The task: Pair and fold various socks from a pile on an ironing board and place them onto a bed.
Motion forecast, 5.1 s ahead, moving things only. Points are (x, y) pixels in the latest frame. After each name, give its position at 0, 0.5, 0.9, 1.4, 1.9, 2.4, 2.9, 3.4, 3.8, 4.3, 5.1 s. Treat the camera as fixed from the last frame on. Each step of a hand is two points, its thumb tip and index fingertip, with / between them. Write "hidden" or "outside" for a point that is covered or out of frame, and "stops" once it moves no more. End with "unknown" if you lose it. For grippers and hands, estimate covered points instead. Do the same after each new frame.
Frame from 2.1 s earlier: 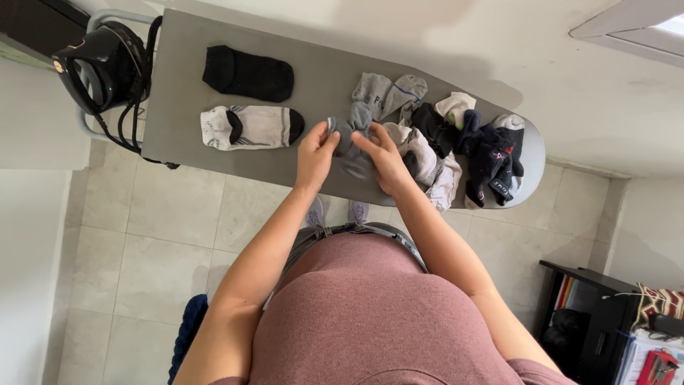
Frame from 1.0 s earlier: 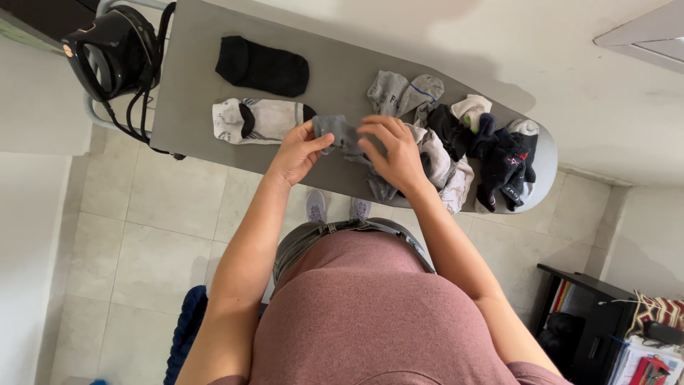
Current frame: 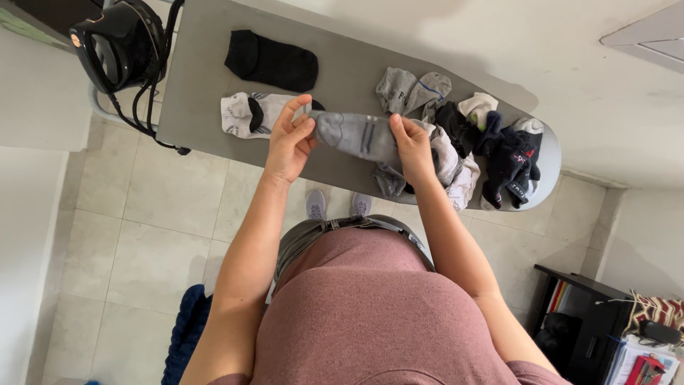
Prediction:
gray striped ankle sock: (357, 135) (340, 139) (339, 146) (350, 161) stops
gray striped ankle sock: (389, 180) (389, 180) (385, 175) (386, 130) (368, 137) (382, 133) (372, 140) (358, 126) (363, 142) (364, 138) (352, 139)
left hand: (310, 120)/(308, 99) (313, 135)/(305, 116) (321, 147)/(313, 123) (355, 148)/(359, 138) (343, 138)/(329, 130) (376, 143)/(378, 126) (372, 142)/(364, 138) (344, 107)/(338, 110) (353, 111)/(347, 113) (326, 143)/(319, 143) (317, 143)/(312, 112)
right hand: (394, 116)/(389, 134) (375, 115)/(385, 123) (401, 171)/(403, 160) (403, 136)/(397, 110) (396, 130)/(398, 115) (383, 132)/(394, 113) (378, 138)/(383, 113) (377, 138)/(373, 122) (369, 126)/(377, 124) (409, 117)/(401, 115) (383, 152)/(387, 122)

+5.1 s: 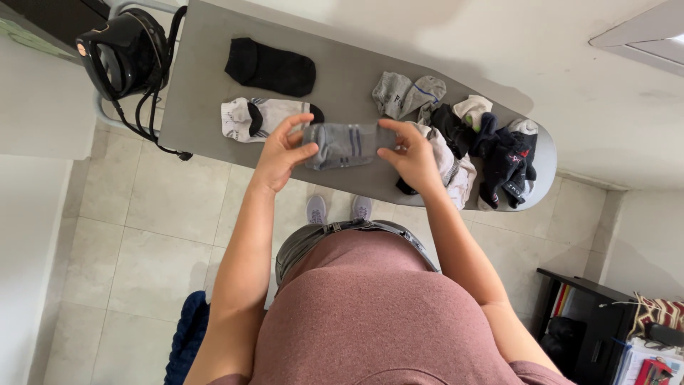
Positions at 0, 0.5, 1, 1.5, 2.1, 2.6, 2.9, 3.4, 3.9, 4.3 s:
gray striped ankle sock: (340, 163) (340, 163) (339, 156) (354, 144) (350, 147) (328, 148) (316, 157) (319, 142) (364, 152) (457, 249)
gray striped ankle sock: (348, 140) (342, 149) (338, 151) (354, 142) (353, 144) (332, 148) (323, 157) (335, 145) (362, 155) (411, 209)
left hand: (315, 144)/(310, 115) (317, 156)/(308, 138) (316, 154)/(306, 142) (369, 187)/(371, 153) (345, 168)/(346, 160) (330, 161)/(326, 129) (319, 175)/(314, 148) (330, 154)/(328, 154) (357, 156)/(356, 156) (402, 191)/(402, 193)
right hand: (380, 153)/(383, 123) (369, 160)/(372, 131) (356, 152)/(373, 141) (370, 142)/(382, 129) (358, 149)/(372, 139) (329, 162)/(338, 148) (323, 169)/(331, 148) (338, 154)/(350, 144) (355, 167)/(375, 148) (428, 217)/(428, 206)

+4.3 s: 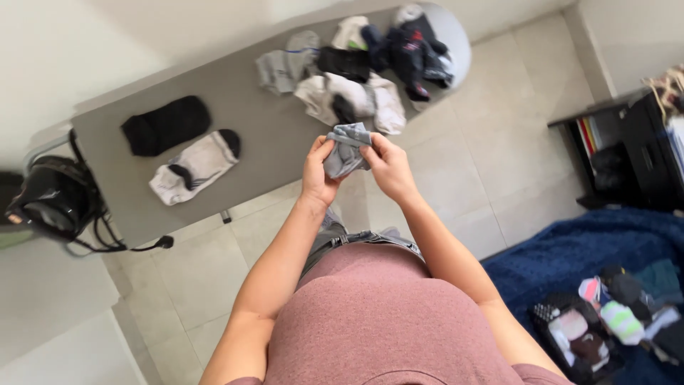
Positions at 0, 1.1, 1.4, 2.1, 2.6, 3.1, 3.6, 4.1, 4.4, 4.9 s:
gray striped ankle sock: (346, 150) (616, 235) (656, 265) (628, 337) (572, 319) hidden hidden hidden hidden hidden
gray striped ankle sock: (346, 150) (617, 235) (657, 265) (628, 337) (572, 319) hidden hidden hidden hidden hidden
left hand: (330, 141)/(330, 143) (626, 224)/(612, 221) outside/(675, 250) outside (655, 296)/(667, 292) (638, 279)/(643, 276) (597, 221)/(604, 214) (428, 177)/(428, 171) (368, 154)/(365, 148) (345, 124)/(335, 125)
right hand: (362, 146)/(358, 137) (627, 238)/(612, 219) (674, 273)/(654, 251) (648, 350)/(632, 338) (583, 327)/(575, 324) (577, 319)/(584, 318) (623, 239)/(624, 233) (471, 175)/(465, 170) (405, 146)/(401, 142) (356, 106)/(350, 97)

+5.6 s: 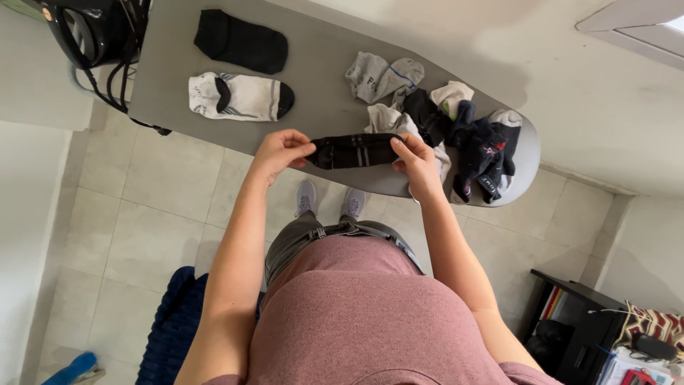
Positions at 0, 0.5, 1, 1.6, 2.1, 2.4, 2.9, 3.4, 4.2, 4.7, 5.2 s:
black sock with gray stripes: (353, 151) (336, 157) (333, 148) (320, 149) (310, 143) (311, 143) (308, 141) (317, 141) (284, 138) stops
black sock with gray stripes: (426, 115) (426, 115) (426, 115) (426, 115) (426, 115) (426, 115) (426, 115) (426, 115) (432, 106) (375, 115) (362, 128)
left hand: (313, 150)/(311, 145) (311, 158)/(305, 157) (309, 143)/(317, 139) (287, 138)/(295, 139) (281, 133)/(278, 130) (296, 145)/(289, 126) (299, 150)/(295, 115) (306, 158)/(307, 138) (352, 138)/(355, 120) (361, 153)/(366, 125) (348, 131)/(342, 124)
right hand: (396, 140)/(390, 141) (349, 133)/(352, 134) (354, 123)/(347, 133) (343, 129)/(332, 135) (340, 142)/(345, 127) (307, 144)/(306, 135) (307, 140)/(317, 127) (337, 126)/(337, 117) (449, 114)/(442, 114) (392, 133)/(382, 107) (366, 129)/(369, 124)

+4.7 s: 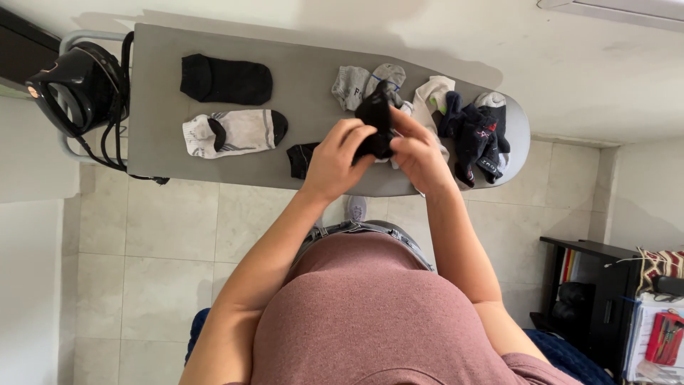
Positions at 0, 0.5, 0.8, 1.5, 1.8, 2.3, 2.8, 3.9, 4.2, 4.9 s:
black sock with gray stripes: (301, 159) (301, 159) (301, 159) (301, 159) (301, 159) (301, 159) (301, 159) (301, 159) (301, 159) (320, 160)
black sock with gray stripes: (375, 120) (362, 135) (360, 129) (350, 140) (342, 130) (351, 155) (350, 128) (329, 149) (323, 155) (328, 156)
left hand: (373, 158)/(374, 130) (355, 140)/(347, 134) (350, 134)/(359, 129) (325, 138)/(329, 123) (335, 145)/(327, 121) (334, 164)/(360, 110) (318, 122)/(325, 95) (302, 152)/(298, 126) (299, 171)/(292, 140) (286, 155)/(283, 140)
right hand: (400, 133)/(384, 110) (371, 134)/(373, 129) (366, 129)/(369, 125) (351, 152)/(357, 134) (363, 142)/(363, 122) (361, 121)/(353, 112) (392, 108)/(384, 117) (358, 142)/(355, 128) (354, 157)/(349, 131) (375, 122)/(367, 146)

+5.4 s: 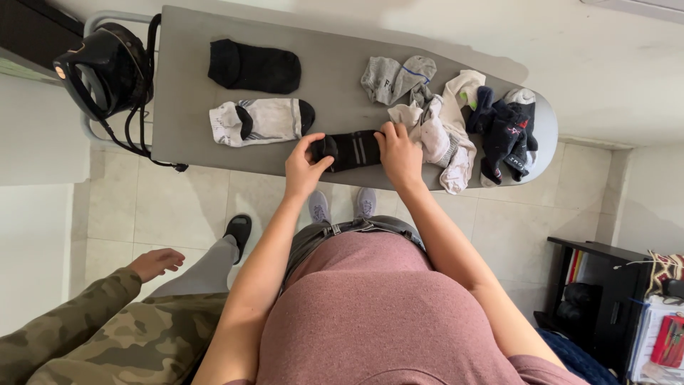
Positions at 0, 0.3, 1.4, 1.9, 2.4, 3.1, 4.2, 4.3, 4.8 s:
black sock with gray stripes: (351, 152) (356, 150) (329, 144) (306, 140) (299, 140) (465, 111) outside outside outside
black sock with gray stripes: (351, 150) (357, 147) (348, 145) (333, 141) (329, 143) (372, 129) (455, 188) (461, 203) (551, 308)
left hand: (333, 159)/(326, 136) (353, 166)/(348, 144) (338, 167)/(339, 161) (346, 185)/(342, 159) (309, 162)/(309, 156) (370, 142)/(367, 137) (462, 158)/(464, 169) (474, 176)/(474, 186) (587, 304)/(577, 294)
right hand: (375, 134)/(384, 133) (367, 137)/(383, 131) (363, 145)/(377, 131) (341, 149)/(347, 137) (326, 157)/(340, 137) (382, 149)/(385, 139) (473, 192)/(468, 180) (478, 207)/(471, 195) (551, 298)/(554, 289)

